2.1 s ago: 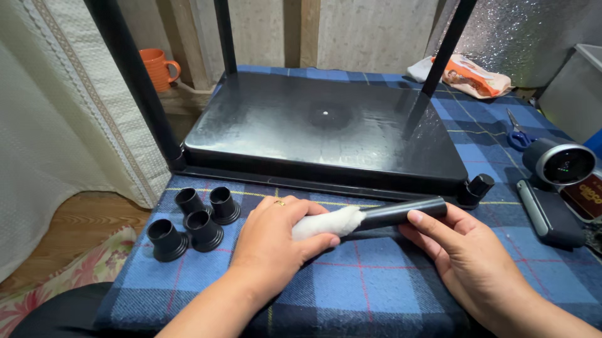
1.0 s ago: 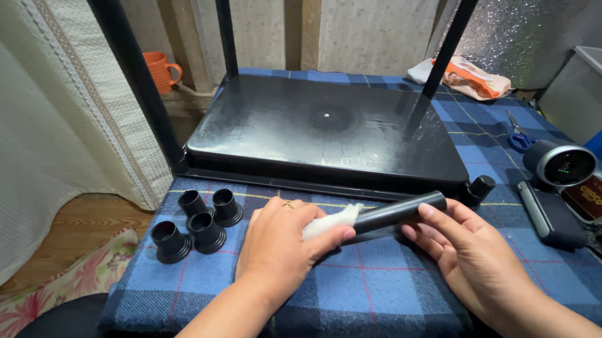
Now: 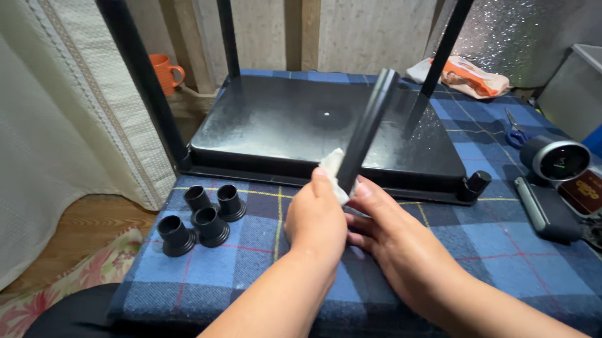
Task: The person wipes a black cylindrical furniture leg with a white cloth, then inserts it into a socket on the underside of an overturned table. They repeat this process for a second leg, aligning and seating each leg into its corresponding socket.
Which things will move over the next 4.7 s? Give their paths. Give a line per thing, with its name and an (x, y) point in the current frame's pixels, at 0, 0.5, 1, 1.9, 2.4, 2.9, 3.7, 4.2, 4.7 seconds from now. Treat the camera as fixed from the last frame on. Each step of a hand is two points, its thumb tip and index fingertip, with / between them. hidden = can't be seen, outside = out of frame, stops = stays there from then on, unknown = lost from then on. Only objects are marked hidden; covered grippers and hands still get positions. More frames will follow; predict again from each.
black cylindrical leg: (354, 160) (369, 182) (362, 195) (375, 208) (317, 239) stops
white cloth: (332, 174) (355, 194) (334, 193) (286, 177) (340, 189) (351, 208) (385, 240) (383, 211) (378, 209)
left hand: (320, 170)/(346, 192) (367, 196)/(362, 188) (340, 178)/(347, 188) (291, 155)/(293, 163) (346, 181)/(342, 163) (340, 202)/(352, 182) (270, 211)/(285, 179) (213, 157)/(208, 150) (178, 152)/(153, 142)
right hand: (367, 193)/(341, 185) (373, 205)/(347, 194) (387, 223)/(365, 200) (413, 227)/(396, 199) (385, 212)/(379, 193) (368, 224)/(377, 224) (362, 213)/(387, 219) (367, 181)/(360, 182) (368, 191)/(348, 177)

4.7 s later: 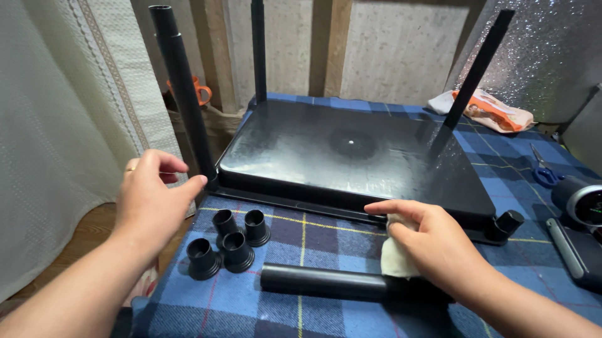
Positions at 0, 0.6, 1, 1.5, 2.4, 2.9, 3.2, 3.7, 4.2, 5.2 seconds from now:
white cloth: (398, 250) (394, 255) (410, 240) (406, 235) (364, 208) (378, 240) (356, 235) (323, 247) stops
black plastic table: (349, 158) (347, 154) (366, 146) (382, 148) (386, 153) stops
black cylindrical leg: (186, 100) (185, 94) (227, 93) (260, 107) (282, 122) (285, 122) (283, 126) stops
left hand: (202, 179)/(179, 169) (207, 158)/(191, 140) (240, 153)/(232, 141) (269, 170)/(262, 161) (299, 184)/(301, 164) (297, 184)/(301, 164) (295, 186)/(304, 160) (296, 186)/(292, 158) (296, 173)/(299, 161) (293, 165)/(295, 146)
right hand: (389, 230)/(367, 214) (382, 233)/(362, 202) (398, 223)/(386, 183) (399, 210)/(392, 177) (361, 185)/(332, 167) (342, 179)/(327, 199) (311, 180)/(298, 160) (292, 208)/(283, 182) (282, 206)/(288, 199) (289, 195)/(281, 183)

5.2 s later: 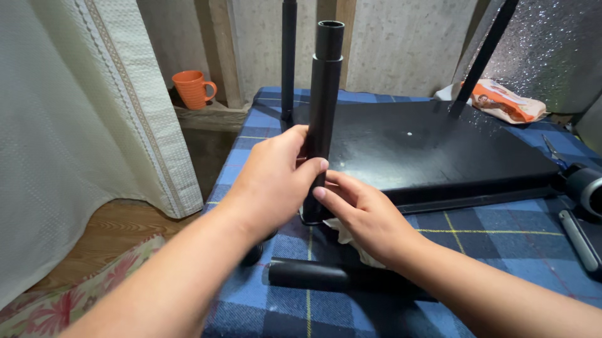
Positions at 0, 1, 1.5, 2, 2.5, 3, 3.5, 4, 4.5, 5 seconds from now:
left hand: (322, 161)/(322, 141) (319, 176)/(320, 156) (324, 176)/(310, 165) (319, 185)/(323, 163) (321, 184)/(313, 173) (324, 180)/(323, 153) (332, 179)/(315, 161) (325, 178)/(317, 161) (318, 184)/(317, 160) (336, 166)/(322, 147)
right hand: (316, 192)/(304, 178) (320, 199)/(314, 173) (326, 211)/(314, 185) (333, 207)/(321, 169) (333, 211)/(317, 182) (333, 219)/(324, 174) (327, 198)/(310, 188) (330, 194)/(314, 191) (335, 168)/(315, 165) (320, 128)/(310, 110)

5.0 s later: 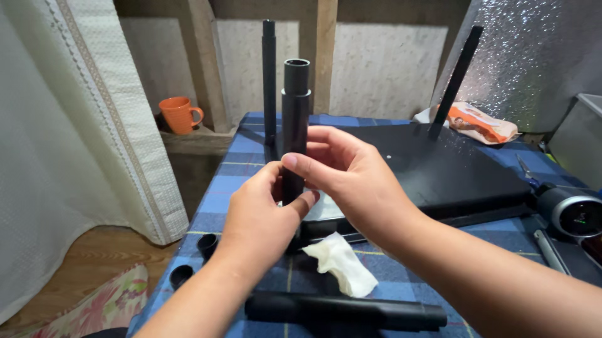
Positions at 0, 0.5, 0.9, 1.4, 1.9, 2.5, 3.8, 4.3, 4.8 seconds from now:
black plastic table: (391, 170) (391, 170) (385, 168) (382, 170) (374, 168) stops
black cylindrical leg: (294, 152) (286, 154) (261, 141) (255, 140) (241, 132) stops
gray portable fan with round display: (567, 231) (567, 231) (567, 231) (567, 231) (567, 231) hidden (564, 244) (577, 250) (589, 252)
left hand: (314, 194)/(301, 175) (310, 185)/(301, 175) (286, 173)/(282, 163) (279, 172)/(271, 161) (264, 159)/(252, 144) stops
right hand: (294, 161)/(286, 142) (380, 186)/(365, 193) (375, 192)/(359, 202) (382, 206)/(371, 200) (415, 204)/(408, 192) (490, 191)/(507, 176) (536, 217)/(588, 182) (545, 226)/outside (454, 179)/(456, 166)

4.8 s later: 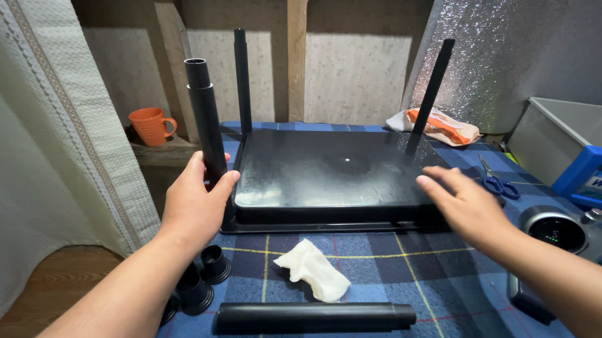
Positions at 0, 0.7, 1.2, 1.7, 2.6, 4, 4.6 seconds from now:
left hand: (237, 174)/(224, 159) (227, 173)/(218, 156) (220, 180)/(217, 164) (231, 184)/(213, 165) (225, 190)/(221, 175) (229, 175)/(226, 149) (228, 179)/(210, 171)
right hand: (424, 184)/(427, 171) (409, 215)/(405, 199) (408, 220)/(404, 198) (400, 238)/(404, 197) (397, 228)/(408, 198) (398, 233)/(407, 199) (401, 235)/(405, 197)

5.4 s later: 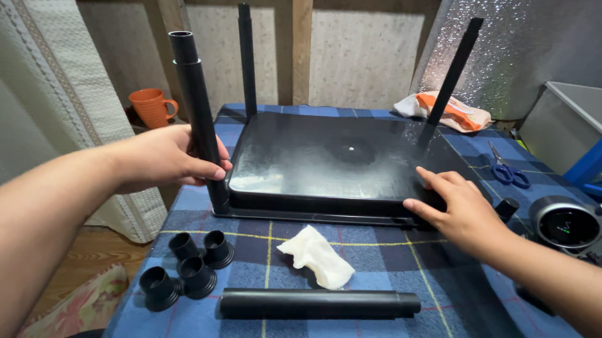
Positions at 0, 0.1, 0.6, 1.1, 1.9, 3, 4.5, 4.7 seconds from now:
left hand: (226, 174)/(227, 164) (227, 174)/(224, 165) (224, 179)/(226, 160) (222, 182)/(226, 163) (229, 180)/(221, 162) (231, 155)/(241, 157) (226, 147)/(223, 141) (242, 152)/(234, 142)
right hand: (411, 206)/(421, 170) (416, 191)/(417, 176) (414, 196)/(416, 182) (408, 208)/(418, 178) stops

